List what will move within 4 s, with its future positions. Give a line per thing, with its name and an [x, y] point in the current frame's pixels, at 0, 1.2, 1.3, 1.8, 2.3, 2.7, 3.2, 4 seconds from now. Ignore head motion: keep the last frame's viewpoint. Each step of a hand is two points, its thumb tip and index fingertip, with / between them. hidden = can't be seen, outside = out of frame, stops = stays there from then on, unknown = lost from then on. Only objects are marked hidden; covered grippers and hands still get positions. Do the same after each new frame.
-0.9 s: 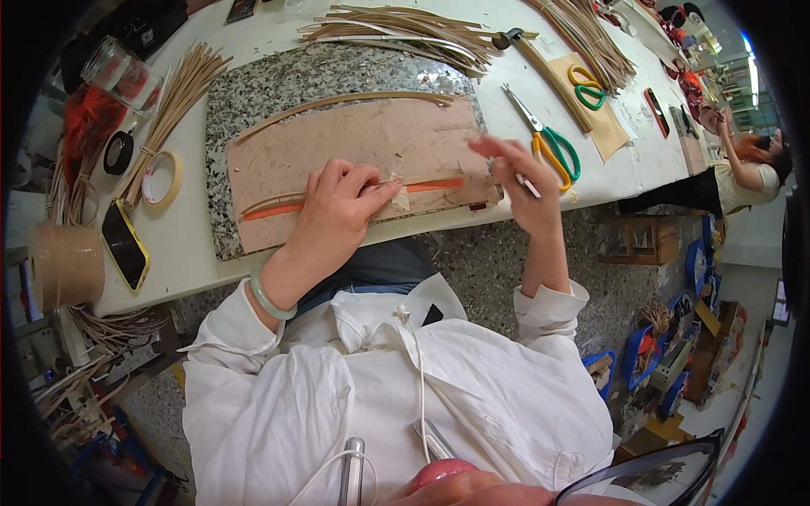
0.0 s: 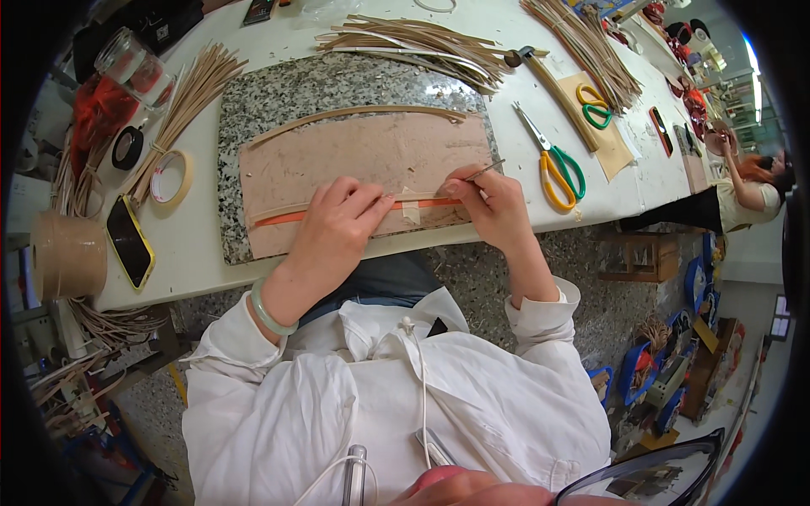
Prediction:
thin metal craft tool: [478, 173] [416, 170] [406, 173] [396, 177] [376, 179] [361, 177] [362, 171] [343, 173]
narrow tan strip: [362, 199] [354, 201] [359, 200] [357, 200] [351, 201] [348, 203] [345, 204] [339, 204]
left hand: [372, 224]/[389, 201] [335, 234]/[357, 200] [336, 237]/[356, 200] [325, 239]/[341, 202] [309, 238]/[318, 202] [299, 239]/[306, 203] [291, 243]/[305, 209] [280, 224]/[275, 181]
right hand: [450, 189]/[449, 183] [391, 184]/[392, 182] [384, 184]/[383, 185] [373, 190]/[374, 188] [356, 192]/[355, 189] [340, 192]/[340, 187] [337, 189]/[339, 187] [318, 191]/[321, 189]

